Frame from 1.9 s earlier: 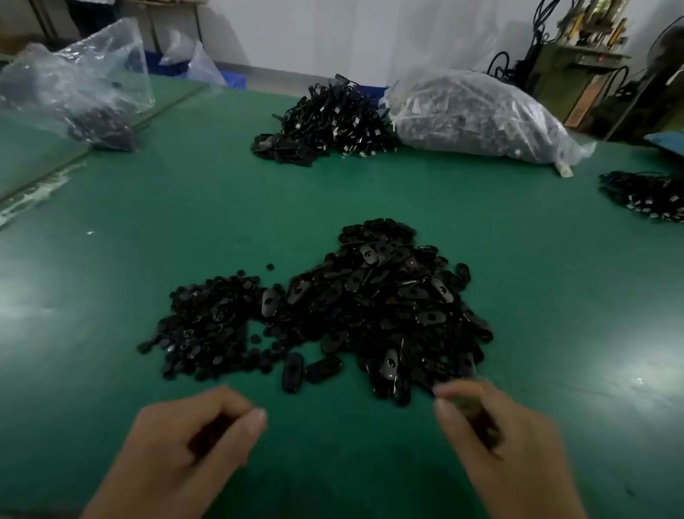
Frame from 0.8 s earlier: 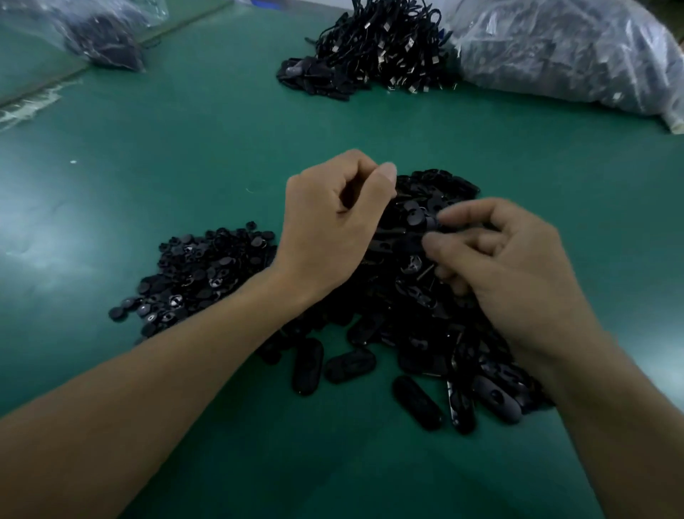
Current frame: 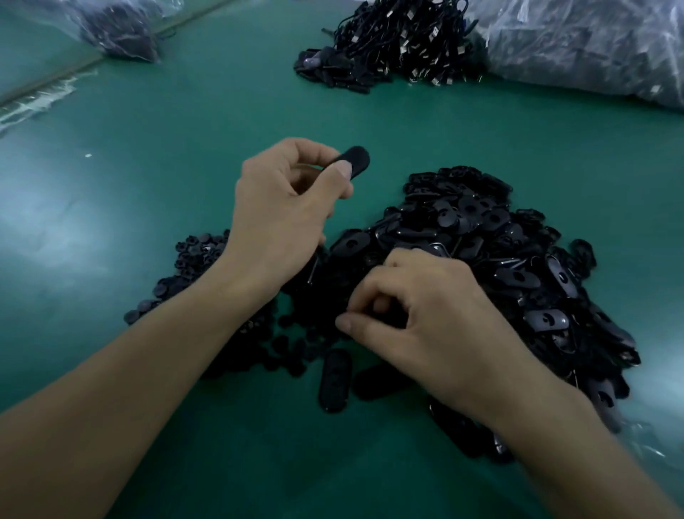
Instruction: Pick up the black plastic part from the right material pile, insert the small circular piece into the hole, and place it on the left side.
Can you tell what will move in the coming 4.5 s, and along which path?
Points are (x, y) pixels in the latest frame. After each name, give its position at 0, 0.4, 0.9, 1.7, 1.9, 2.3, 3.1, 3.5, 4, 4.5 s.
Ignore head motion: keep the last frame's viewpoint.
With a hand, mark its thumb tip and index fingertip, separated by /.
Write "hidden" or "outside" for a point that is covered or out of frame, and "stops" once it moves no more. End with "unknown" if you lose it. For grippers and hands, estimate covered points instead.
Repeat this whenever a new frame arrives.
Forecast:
black oval plastic part: (347, 165) (369, 195) (370, 204) (411, 228) (416, 236) (431, 242) (436, 246) (437, 250) (433, 250) (434, 244)
left hand: (343, 159)/(343, 165) (364, 189)/(368, 186) (366, 201)/(371, 197) (398, 241)/(411, 219) (402, 249)/(418, 226) (419, 259)/(429, 228) (417, 254)/(435, 232) (422, 259)/(439, 239) (430, 250)/(438, 241) (429, 241)/(427, 227)
right hand: (335, 319)/(351, 317) (342, 320)/(342, 310) (396, 259)/(393, 273) (449, 241)/(452, 232) (443, 243)/(447, 232) (438, 246)/(452, 232) (441, 247)/(479, 244) (434, 255)/(473, 256) (420, 259)/(454, 269) (435, 253)/(439, 246)

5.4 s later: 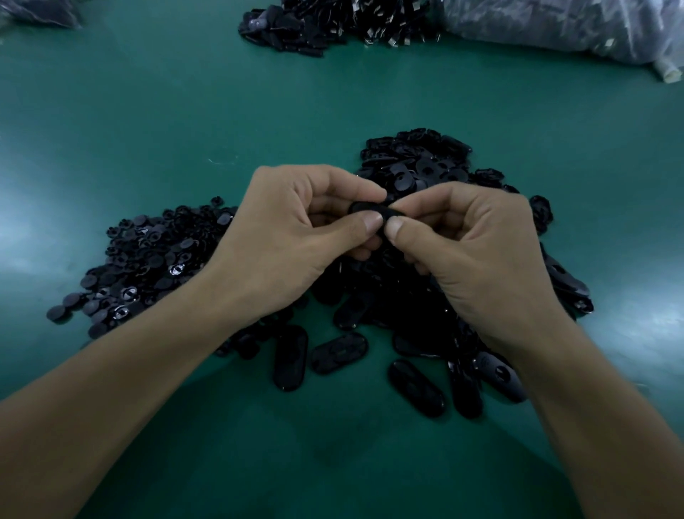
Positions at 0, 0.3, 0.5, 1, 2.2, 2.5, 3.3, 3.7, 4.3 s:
black oval plastic part: (376, 213) (374, 212) (369, 212) (298, 89) (285, 143) stops
black oval plastic part: hidden hidden hidden hidden (399, 184) (382, 201) (344, 173) (293, 137) (318, 159)
left hand: (375, 222)/(383, 200) (369, 224)/(377, 206) (370, 221)/(372, 206) (282, 86)/(286, 64) (369, 157)/(368, 203) (378, 188)/(376, 204) (328, 172)/(331, 165) (289, 135)/(285, 128) (315, 157)/(313, 150)
right hand: (382, 224)/(388, 221) (383, 222)/(385, 214) (381, 223)/(379, 211) (436, 201)/(429, 189) (434, 190)/(429, 174) (405, 203)/(402, 188) (392, 206)/(398, 179) (303, 280)/(306, 276) (307, 265)/(324, 268)

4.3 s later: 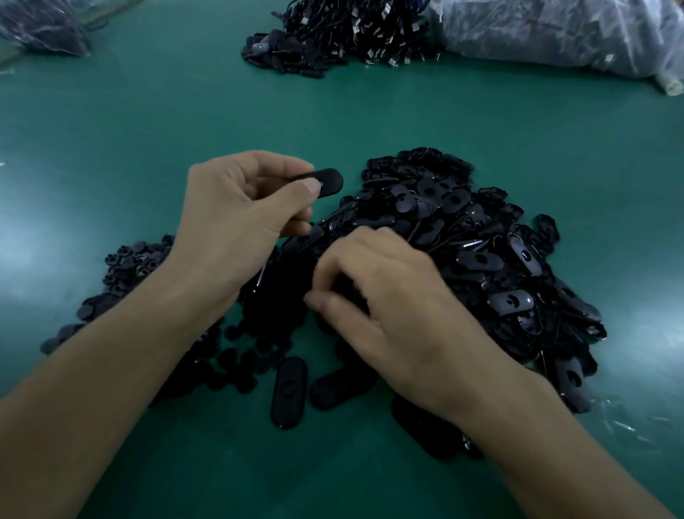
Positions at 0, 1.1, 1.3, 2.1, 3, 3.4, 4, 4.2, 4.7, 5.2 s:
black oval plastic part: (317, 184) (362, 221) (374, 227) (387, 228) (386, 243) (382, 234) (383, 221) (385, 225) (384, 231) (378, 233)
left hand: (315, 182)/(312, 176) (363, 219)/(366, 207) (368, 229)/(374, 210) (382, 242)/(388, 215) (383, 253)/(395, 227) (384, 242)/(392, 218) (381, 233)/(382, 209) (387, 235)/(382, 213) (388, 242)/(385, 221) (377, 239)/(377, 226)
right hand: (306, 294)/(323, 297) (408, 221)/(406, 199) (400, 230)/(412, 215) (393, 233)/(415, 215) (389, 250)/(427, 256) (394, 251)/(405, 259) (389, 232)/(396, 217) (392, 233)/(402, 221) (389, 240)/(401, 231) (389, 241)/(395, 226)

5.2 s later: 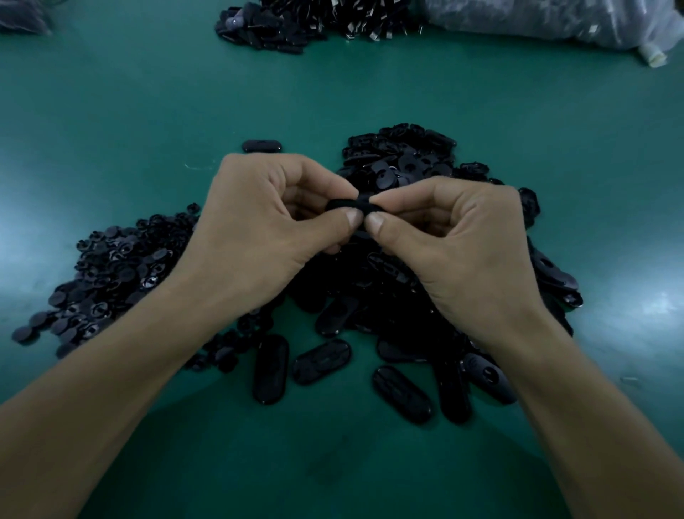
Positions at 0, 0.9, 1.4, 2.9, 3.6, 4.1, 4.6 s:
black oval plastic part: (355, 207) (268, 140) hidden (269, 140) stops
black oval plastic part: hidden hidden (357, 226) (289, 169) (312, 183) (344, 194) (353, 200)
small black round piece: hidden hidden hidden hidden (366, 201) (381, 181) (375, 200)
left hand: (356, 214)/(354, 200) (263, 131)/(260, 125) (291, 126)/(291, 133) (278, 156)/(282, 152) (310, 174)/(309, 159) (340, 208)/(340, 178) (351, 214)/(353, 179)
right hand: (367, 216)/(371, 199) (362, 227)/(372, 198) (361, 235)/(367, 219) (272, 301)/(264, 277) (374, 205)/(364, 191) (382, 190)/(387, 179) (367, 211)/(374, 193)

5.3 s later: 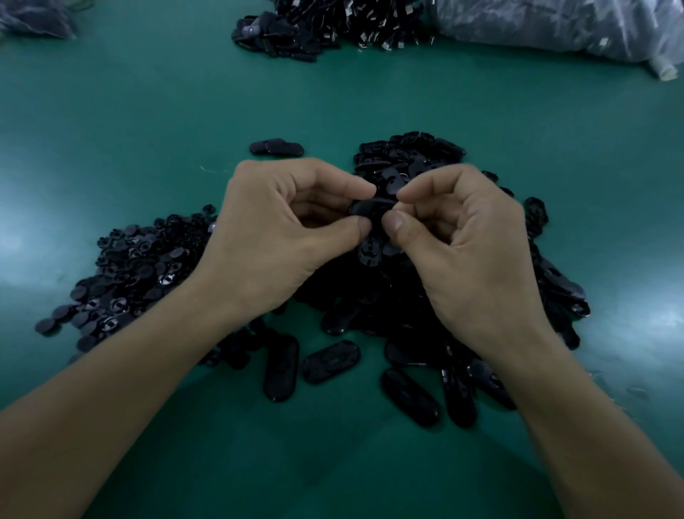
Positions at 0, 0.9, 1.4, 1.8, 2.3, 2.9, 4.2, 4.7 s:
black oval plastic part: (375, 209) (366, 223) (364, 208) (368, 209) (372, 216) (319, 152) hidden (258, 142)
black oval plastic part: hidden hidden hidden hidden hidden hidden (386, 191) (372, 197)
left hand: (375, 225)/(377, 192) (374, 227)/(373, 212) (371, 218)/(364, 196) (371, 219)/(372, 191) (376, 223)/(374, 199) (320, 156)/(313, 140) (365, 152)/(385, 174) (354, 193)/(365, 177)
right hand: (381, 213)/(396, 196) (386, 231)/(402, 246) (374, 221)/(369, 201) (373, 220)/(381, 210) (375, 225)/(383, 218) (402, 210)/(395, 188) (411, 181)/(396, 203) (397, 187)/(382, 191)

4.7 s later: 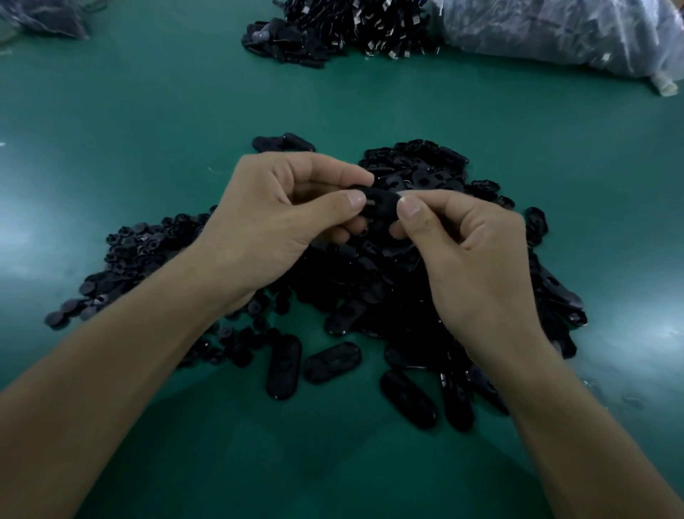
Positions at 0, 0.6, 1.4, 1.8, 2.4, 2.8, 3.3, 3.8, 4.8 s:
black oval plastic part: (377, 203) (312, 154) (313, 171) (311, 175) (323, 179) (336, 190) (352, 203) (365, 199) (374, 213)
left hand: (360, 199)/(371, 184) (312, 157)/(323, 143) (316, 163)/(308, 155) (315, 172)/(308, 157) (326, 182)/(317, 168) (340, 195)/(334, 181) (354, 208)/(346, 188) (360, 213)/(361, 186) (370, 231)/(375, 201)
right hand: (402, 195)/(388, 197) (272, 296)/(267, 266) (281, 287)/(284, 280) (273, 296)/(291, 287) (273, 291)/(280, 285) (377, 211)/(381, 217) (392, 211)/(397, 195) (401, 214)/(406, 191) (376, 223)/(398, 203)

